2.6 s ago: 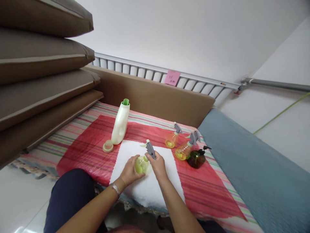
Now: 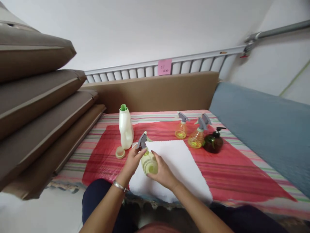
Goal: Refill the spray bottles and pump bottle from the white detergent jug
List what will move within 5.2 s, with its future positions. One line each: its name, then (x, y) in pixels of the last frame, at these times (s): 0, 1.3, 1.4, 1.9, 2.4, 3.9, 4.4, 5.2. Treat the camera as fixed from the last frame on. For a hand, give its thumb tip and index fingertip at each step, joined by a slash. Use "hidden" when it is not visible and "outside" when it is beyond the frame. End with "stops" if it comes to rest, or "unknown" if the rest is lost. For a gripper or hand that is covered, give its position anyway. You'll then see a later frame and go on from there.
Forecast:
yellow translucent spray bottle: (149, 164) (151, 160) (152, 160) (150, 162) (148, 165) (147, 173) (149, 174) (150, 173)
grey trigger spray head: (142, 140) (125, 138) (125, 138) (125, 136) (129, 139) (126, 142) (124, 150) (125, 152)
left hand: (145, 150)/(146, 145) (131, 146)/(129, 141) (132, 146)/(129, 140) (128, 143)/(125, 140) (132, 148)/(132, 143) (132, 155)/(132, 148) (135, 159)/(133, 151) (137, 161)/(136, 152)
right hand: (149, 174)/(151, 151) (160, 159)/(162, 153) (160, 159)/(162, 152) (160, 158)/(159, 154) (160, 158)/(157, 156) (160, 178)/(145, 168) (161, 162)/(143, 169) (164, 167)/(144, 174)

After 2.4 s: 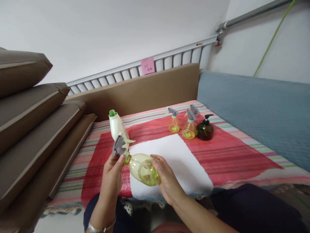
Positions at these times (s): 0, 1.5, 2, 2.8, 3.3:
yellow translucent spray bottle: (143, 169) (143, 177) (146, 178) stops
grey trigger spray head: (120, 146) (116, 150) (116, 159) (117, 161) (120, 158)
left hand: (124, 154)/(124, 149) (124, 162)/(124, 154) (128, 165)/(126, 157) (131, 167)/(128, 157) (131, 166)/(134, 157)
right hand: (154, 159)/(152, 157) (156, 180)/(141, 172) (157, 163)/(140, 174) (160, 167)/(142, 178) (160, 173)/(141, 183)

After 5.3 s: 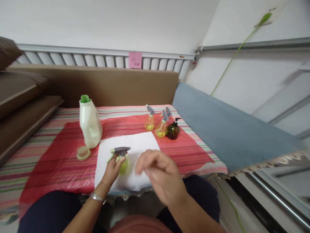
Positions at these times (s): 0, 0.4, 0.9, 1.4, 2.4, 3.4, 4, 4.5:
yellow translucent spray bottle: (124, 165) (121, 165) (118, 166) (118, 168) (117, 169) (114, 169) (116, 169) (119, 165)
grey trigger spray head: (121, 151) (119, 151) (118, 151) (115, 154) (118, 155) (116, 156) (113, 154) (115, 152)
left hand: (125, 157)/(125, 152) (123, 157)/(124, 152) (116, 166)/(114, 156) (117, 156)/(117, 146) (116, 153)/(120, 151) (115, 154)/(119, 153) (101, 161)/(93, 151) (127, 166)/(118, 155)

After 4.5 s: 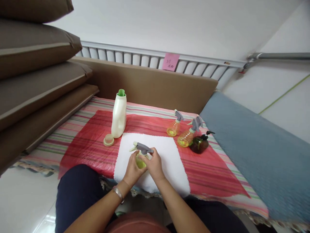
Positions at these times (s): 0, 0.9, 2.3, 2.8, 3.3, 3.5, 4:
yellow translucent spray bottle: (141, 161) (141, 162) (212, 154) (203, 154) stops
grey trigger spray head: (143, 148) (143, 150) (223, 140) (211, 142) stops
right hand: (141, 156)/(146, 152) (142, 157)/(140, 151) (211, 143)/(210, 143) (199, 144)/(200, 143) (205, 165)/(204, 160) (178, 171)/(176, 165) (167, 159)/(164, 153)

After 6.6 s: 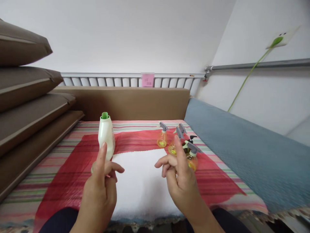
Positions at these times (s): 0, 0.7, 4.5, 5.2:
yellow translucent spray bottle: (192, 162) (192, 162) (189, 175) (142, 201)
grey trigger spray head: (192, 148) (192, 148) (200, 158) (121, 170)
left hand: (109, 174)/(100, 145) (113, 164)/(112, 141) (168, 197)/(164, 177) (135, 179)/(137, 171)
right hand: (169, 166)/(175, 138) (164, 162)/(160, 136) (187, 171)/(190, 163) (155, 194)/(139, 181)

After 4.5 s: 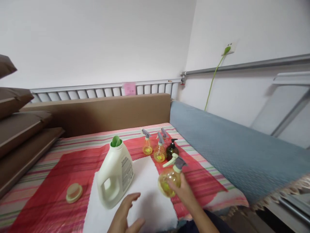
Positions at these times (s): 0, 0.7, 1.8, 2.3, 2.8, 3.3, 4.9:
yellow translucent spray bottle: (169, 183) (103, 230) (121, 222) (118, 223) (114, 222) (117, 222) (134, 220)
grey trigger spray head: (178, 162) (77, 199) (101, 192) (102, 190) (98, 188) (94, 190) (5, 180)
left hand: (144, 215)/(142, 191) (97, 206)/(105, 192) (110, 195)/(115, 180) (107, 198)/(111, 185) (104, 197)/(110, 188) (106, 202)/(107, 187) (47, 171)/(51, 167)
right hand: (168, 179)/(171, 169) (121, 218)/(110, 204) (137, 209)/(124, 211) (133, 208)/(122, 207) (131, 209)/(118, 208) (134, 208)/(122, 203) (143, 210)/(133, 213)

